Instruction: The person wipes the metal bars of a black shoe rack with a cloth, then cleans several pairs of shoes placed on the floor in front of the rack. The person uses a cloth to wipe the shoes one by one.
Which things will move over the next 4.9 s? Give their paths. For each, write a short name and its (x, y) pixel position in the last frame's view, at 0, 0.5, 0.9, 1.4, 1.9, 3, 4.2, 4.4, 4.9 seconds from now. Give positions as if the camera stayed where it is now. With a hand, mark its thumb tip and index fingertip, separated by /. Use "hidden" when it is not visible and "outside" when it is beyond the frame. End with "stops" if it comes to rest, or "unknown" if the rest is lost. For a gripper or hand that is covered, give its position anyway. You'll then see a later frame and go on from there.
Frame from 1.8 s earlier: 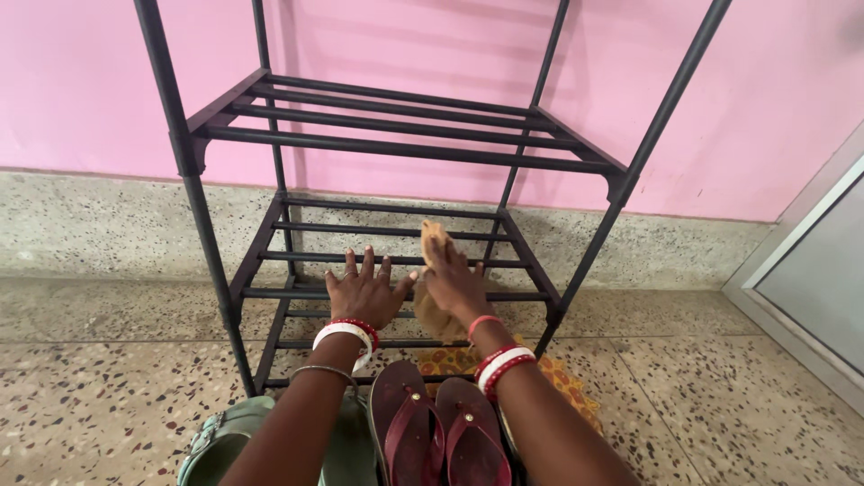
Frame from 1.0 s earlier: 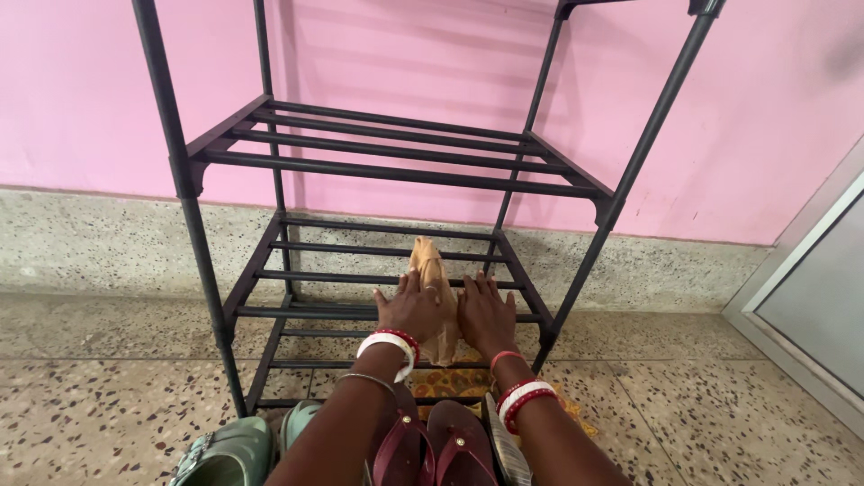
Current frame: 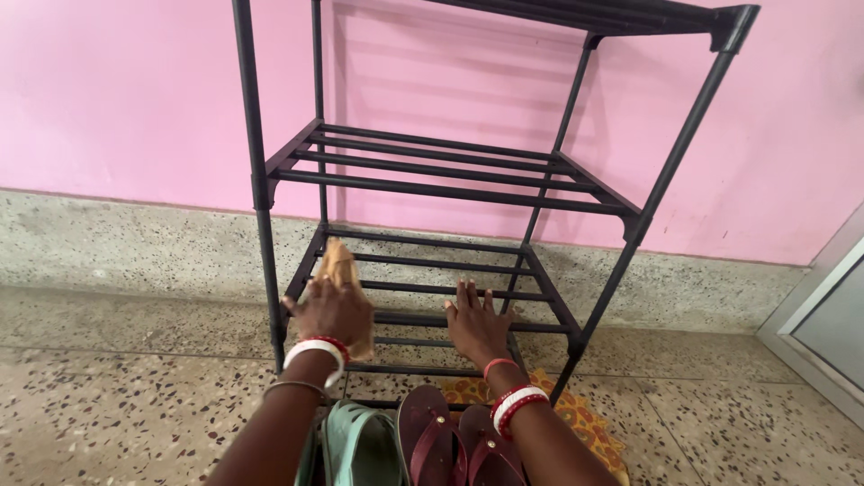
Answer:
tan cloth: (340, 274) (421, 280) (355, 271) (329, 272) (312, 266) (389, 254) (421, 258) (433, 259) (424, 260)
left hand: (363, 308)/(343, 289) (426, 306)/(422, 289) (362, 312)/(356, 276) (354, 313)/(338, 303) (325, 293)/(315, 270) (407, 277)/(407, 261) (447, 287)/(461, 266) (449, 291)/(463, 264) (438, 289)/(448, 272)
right hand: (449, 306)/(463, 280) (452, 308)/(460, 281) (451, 308)/(459, 283) (453, 311)/(457, 285) (450, 309)/(456, 288) (449, 313)/(453, 289) (444, 313)/(451, 284) (437, 314)/(448, 281) (420, 314)/(435, 276)

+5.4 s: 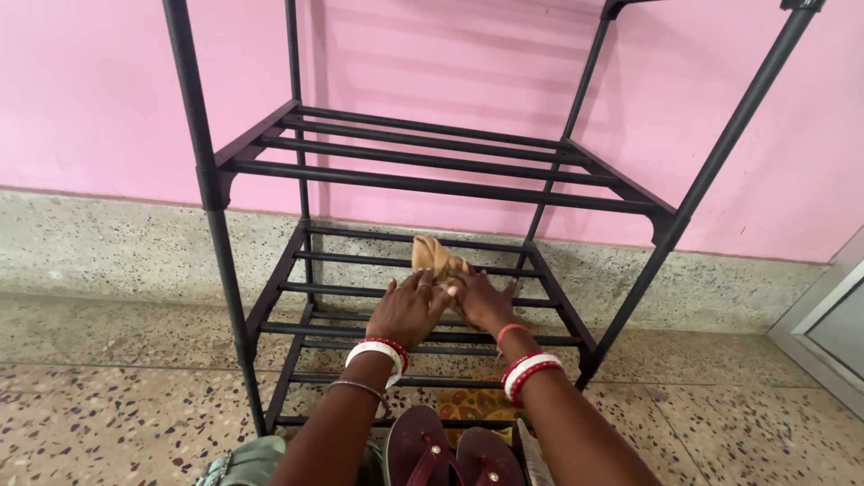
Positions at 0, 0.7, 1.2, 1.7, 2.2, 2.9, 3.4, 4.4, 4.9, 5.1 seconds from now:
tan cloth: (436, 262) (508, 275) (543, 278) (545, 274) (545, 268) (528, 264) (440, 259) (507, 286) (501, 319) (507, 318)
left hand: (447, 289)/(429, 273) (473, 340)/(440, 288) (473, 338)/(442, 287) (474, 339)/(441, 287) (473, 337)/(442, 285) (474, 339)/(441, 285) (471, 342)/(435, 278) (467, 372)/(446, 304) (467, 408)/(459, 350) (479, 420)/(464, 375)
right hand: (443, 293)/(448, 275) (518, 281)/(519, 288) (555, 288)/(558, 280) (540, 291)/(548, 269) (541, 297)/(548, 263) (527, 293)/(524, 265) (450, 287)/(434, 266) (528, 320)/(513, 290) (523, 351)/(513, 318) (526, 356)/(514, 322)

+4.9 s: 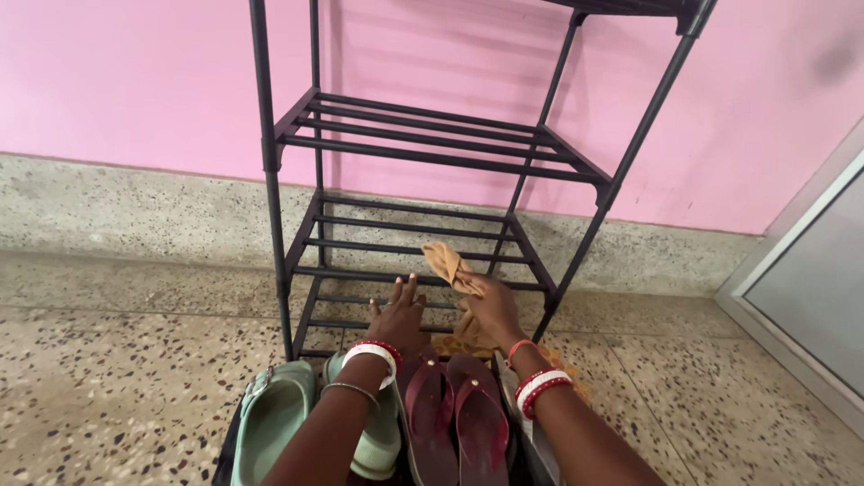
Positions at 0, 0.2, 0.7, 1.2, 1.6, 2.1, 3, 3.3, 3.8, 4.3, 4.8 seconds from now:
tan cloth: (452, 271) (456, 270) (451, 296) (438, 313) (448, 328) (465, 330) (469, 321) (455, 328) (467, 335) (480, 320) (462, 335)
maroon flip-flop: (428, 418) (428, 418) (431, 381) (418, 343) (423, 360) (437, 360) (434, 354) (436, 361) (427, 373) (437, 355) (429, 376)
left hand: (428, 340)/(421, 299) (437, 346)/(425, 317) (430, 368)/(421, 324) (422, 348)/(412, 329) (417, 333)/(421, 328) (429, 329)/(426, 320) (430, 319)/(425, 313) (436, 326)/(430, 322) (432, 340)/(430, 337) (431, 342)/(428, 329) (408, 371)/(409, 339)
right hand: (470, 295)/(462, 270) (472, 297)/(462, 273) (473, 320)/(461, 295) (457, 338)/(450, 307) (478, 350)/(455, 323) (510, 361)/(475, 324) (499, 337)/(473, 313) (487, 348)/(462, 314) (491, 361)/(474, 329) (498, 349)/(480, 316) (487, 368)/(464, 335)

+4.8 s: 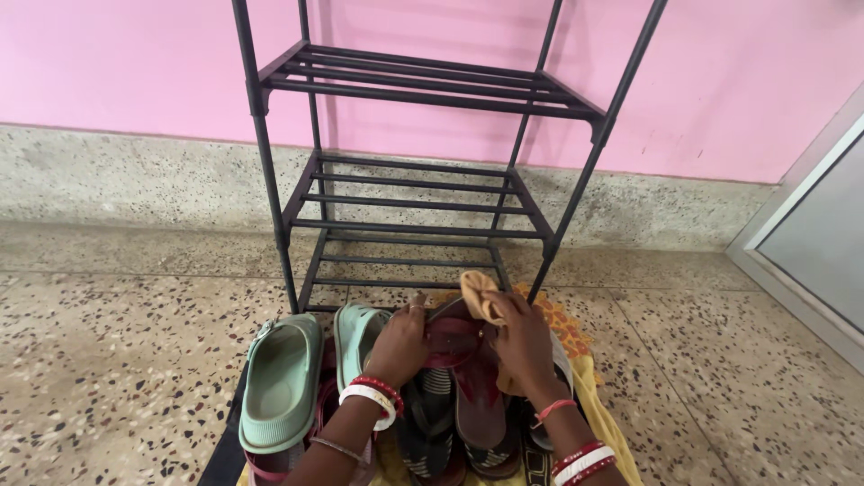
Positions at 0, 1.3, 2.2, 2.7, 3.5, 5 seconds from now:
tan cloth: (482, 297) (478, 285) (429, 285) (436, 282) (488, 284) (488, 275)
maroon flip-flop: (445, 337) (446, 319) (434, 330) (438, 328) (441, 317) (433, 316)
left hand: (424, 332)/(426, 299) (425, 305)/(432, 289) (422, 305)/(419, 298) (428, 299)/(425, 294) (421, 305)/(425, 294) (411, 309)/(410, 290)
right hand: (508, 332)/(484, 297) (501, 315)/(480, 285) (462, 322)/(438, 295) (469, 315)/(441, 288) (515, 311)/(493, 282) (503, 309)/(499, 268)

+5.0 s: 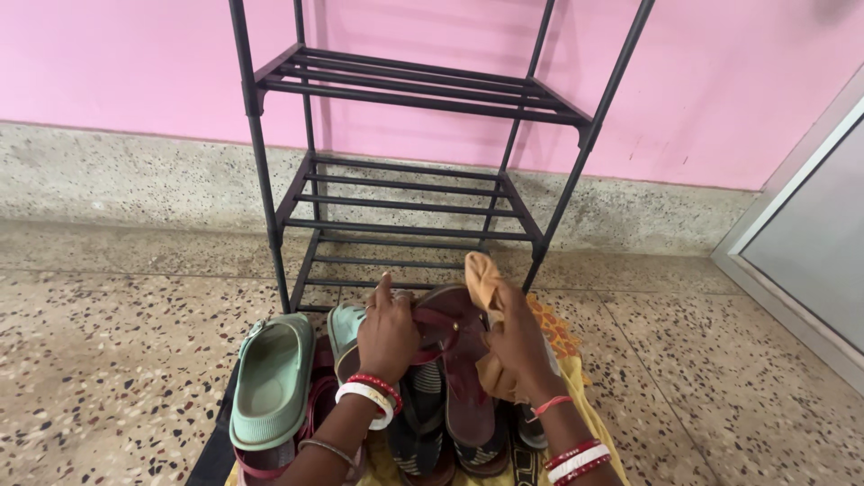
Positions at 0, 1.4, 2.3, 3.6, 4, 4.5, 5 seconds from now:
tan cloth: (483, 288) (455, 296) (451, 294) (451, 293) (433, 292) (432, 293) (487, 291)
maroon flip-flop: (428, 328) (436, 332) (441, 339) (436, 337) (439, 342) (440, 351) (443, 339)
left hand: (406, 322)/(405, 302) (413, 311)/(412, 302) (423, 317)/(420, 310) (411, 314)/(410, 298) (419, 311)/(420, 302) (428, 319)/(426, 311) (427, 316)/(422, 305)
right hand: (498, 322)/(494, 281) (480, 330)/(459, 293) (484, 328)/(456, 291) (478, 330)/(456, 295) (469, 323)/(444, 291) (466, 333)/(439, 297) (505, 322)/(486, 284)

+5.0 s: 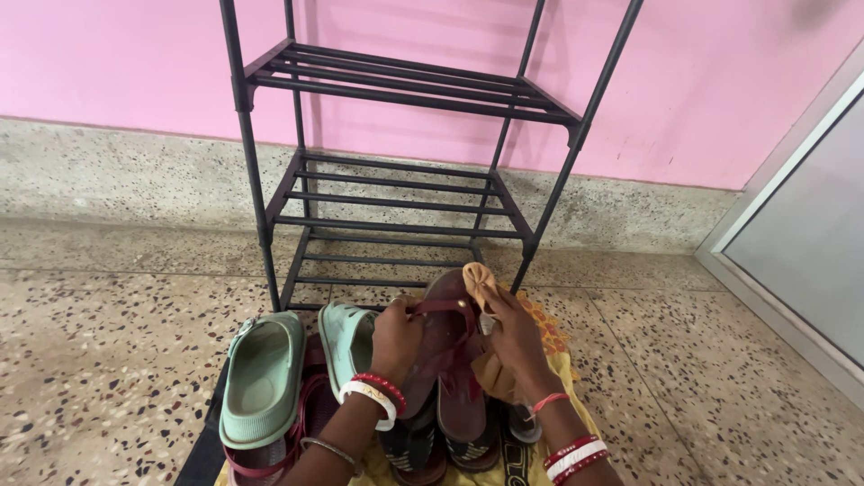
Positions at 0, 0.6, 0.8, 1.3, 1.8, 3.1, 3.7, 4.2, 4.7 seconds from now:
tan cloth: (481, 289) (463, 281) (445, 276) (456, 300) (438, 322) (456, 295) (438, 282) (455, 284) (458, 303)
maroon flip-flop: (436, 337) (416, 319) (428, 333) (412, 326) (407, 325) (426, 324) (431, 313) (430, 308) (413, 299)
left hand: (421, 314)/(415, 303) (393, 303)/(393, 295) (412, 309)/(412, 300) (395, 309)/(392, 300) (393, 310)/(393, 303) (459, 372)/(448, 343) (458, 351)/(431, 307) (447, 349)/(419, 319) (439, 333)/(403, 293)
right hand: (499, 320)/(480, 283) (481, 314)/(469, 271) (470, 316)/(448, 271) (487, 325)/(459, 302) (471, 345)/(445, 319) (486, 324)/(459, 288) (469, 314)/(445, 278) (475, 321)/(458, 278) (483, 333)/(457, 305)

